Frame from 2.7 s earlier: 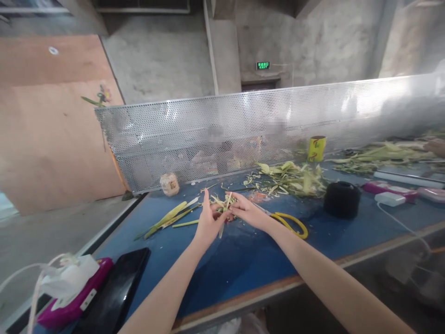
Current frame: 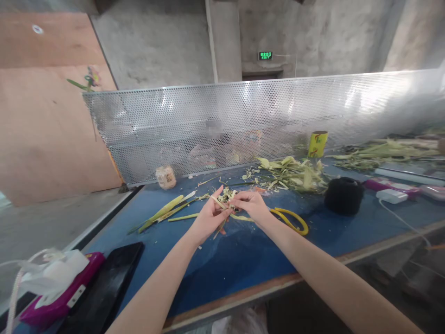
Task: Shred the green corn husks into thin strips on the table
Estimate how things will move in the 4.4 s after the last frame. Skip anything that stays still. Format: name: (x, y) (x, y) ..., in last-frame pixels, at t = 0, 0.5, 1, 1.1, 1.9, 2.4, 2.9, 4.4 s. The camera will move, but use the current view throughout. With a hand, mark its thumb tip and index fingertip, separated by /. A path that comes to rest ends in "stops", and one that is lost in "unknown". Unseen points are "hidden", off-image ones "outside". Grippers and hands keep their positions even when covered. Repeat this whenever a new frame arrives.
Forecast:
woven bunch of corn husk strips: (227, 206) (227, 202) (228, 203) (227, 203) (227, 200) (227, 202) (221, 204) (216, 207)
left hand: (233, 210)/(221, 186) (228, 209)/(209, 186) (228, 208)/(216, 188) (227, 209)/(213, 187) (232, 212)/(227, 196) (228, 209)/(210, 185) (229, 209)/(211, 186) (217, 199)/(197, 187)
right hand: (229, 202)/(231, 206) (233, 194)/(234, 198) (226, 209)/(221, 203) (225, 211)/(221, 206) (229, 203)/(229, 202) (229, 210)/(227, 192) (226, 212)/(225, 193) (240, 185)/(248, 202)

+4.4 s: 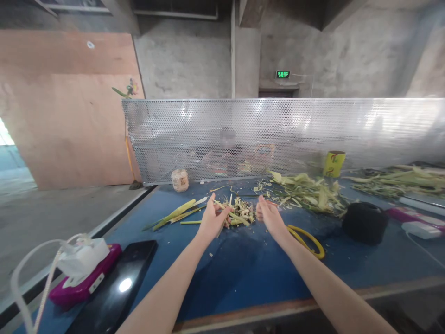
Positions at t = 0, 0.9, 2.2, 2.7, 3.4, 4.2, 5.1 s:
woven bunch of corn husk strips: (230, 214) (232, 219) (240, 217) (240, 223) (240, 222) (241, 211) (242, 210)
left hand: (232, 207)/(213, 193) (234, 207)/(219, 198) (240, 211)/(230, 196) (241, 217)/(219, 190) (236, 215)/(224, 189) (246, 222)/(232, 196) (244, 217)/(228, 199)
right hand: (257, 196)/(263, 214) (260, 194)/(245, 212) (246, 207)/(248, 216) (239, 223)/(239, 228) (236, 228)/(235, 230) (244, 211)/(244, 216) (245, 208)/(241, 217)

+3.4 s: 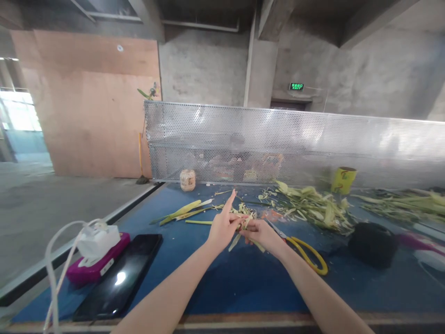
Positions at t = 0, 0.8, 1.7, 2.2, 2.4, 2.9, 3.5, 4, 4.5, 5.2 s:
woven bunch of corn husk strips: (244, 226) (246, 217) (247, 216) (238, 215) (239, 215) (240, 216) (239, 220) (246, 225) (248, 223) (243, 221)
left hand: (241, 220)/(232, 193) (251, 227)/(238, 201) (249, 222)/(234, 203) (240, 214)/(228, 199) (240, 213)/(228, 199) (242, 215)/(231, 200) (238, 209)/(233, 201) (253, 226)/(241, 205) (256, 226)/(248, 205) (248, 221)/(238, 199)
right hand: (240, 232)/(239, 234) (249, 216)/(249, 222) (250, 213)/(245, 222) (265, 222)/(249, 212) (265, 225)/(249, 221) (254, 219)/(249, 225) (254, 223)/(248, 216) (249, 218)/(255, 230) (251, 214)/(256, 227) (248, 221)/(247, 237)

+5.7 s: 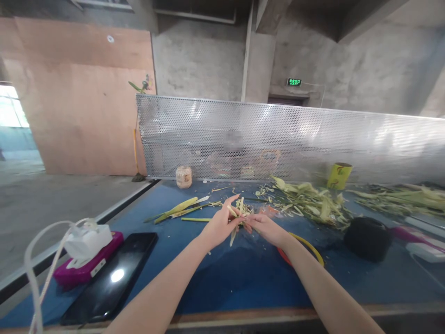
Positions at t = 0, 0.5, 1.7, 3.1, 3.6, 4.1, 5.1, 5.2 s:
left hand: (242, 219)/(239, 196) (241, 222)/(233, 194) (247, 228)/(234, 197) (239, 213)/(224, 199) (240, 215)/(224, 198) (240, 214)/(229, 194) (241, 219)/(234, 195) (241, 219)/(233, 195)
right hand: (245, 218)/(250, 231) (245, 221)/(251, 234) (244, 218)/(246, 216) (246, 225)/(239, 218) (243, 222)/(239, 223) (244, 215)/(243, 218) (244, 217)/(247, 220) (244, 216)/(247, 220)

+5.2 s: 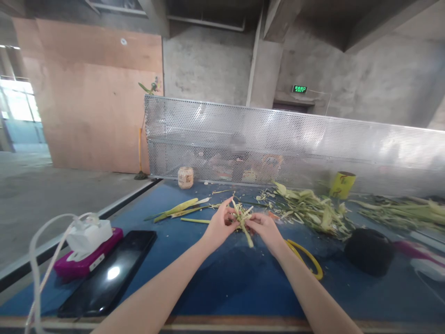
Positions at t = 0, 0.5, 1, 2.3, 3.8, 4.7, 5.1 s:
left hand: (241, 223)/(234, 199) (240, 220)/(230, 206) (239, 218)/(230, 208) (234, 217)/(226, 209) (243, 225)/(234, 207) (240, 221)/(232, 205) (241, 224)/(234, 203)
right hand: (244, 220)/(247, 224) (242, 223)/(248, 217) (243, 226)/(239, 225) (247, 227)/(235, 220) (242, 221)/(249, 229) (241, 224)/(242, 226) (243, 221)/(246, 232)

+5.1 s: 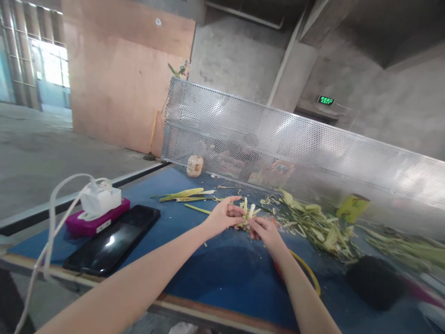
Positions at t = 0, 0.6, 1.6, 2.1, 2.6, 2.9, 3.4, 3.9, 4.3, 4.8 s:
left hand: (248, 221)/(242, 199) (248, 219)/(247, 205) (248, 220)/(246, 207) (248, 220)/(243, 207) (247, 217)/(244, 208) (247, 217)/(244, 207) (246, 220)/(246, 212) (242, 222)/(248, 214) (239, 223)/(248, 214) (238, 226)/(245, 219)
right hand: (249, 219)/(249, 230) (249, 220)/(250, 230) (249, 221)/(250, 231) (251, 220)/(249, 225) (257, 216)/(251, 213) (249, 221)/(246, 220) (250, 223)/(248, 227) (248, 226)/(247, 231) (247, 228)/(243, 231) (245, 230)/(241, 236)

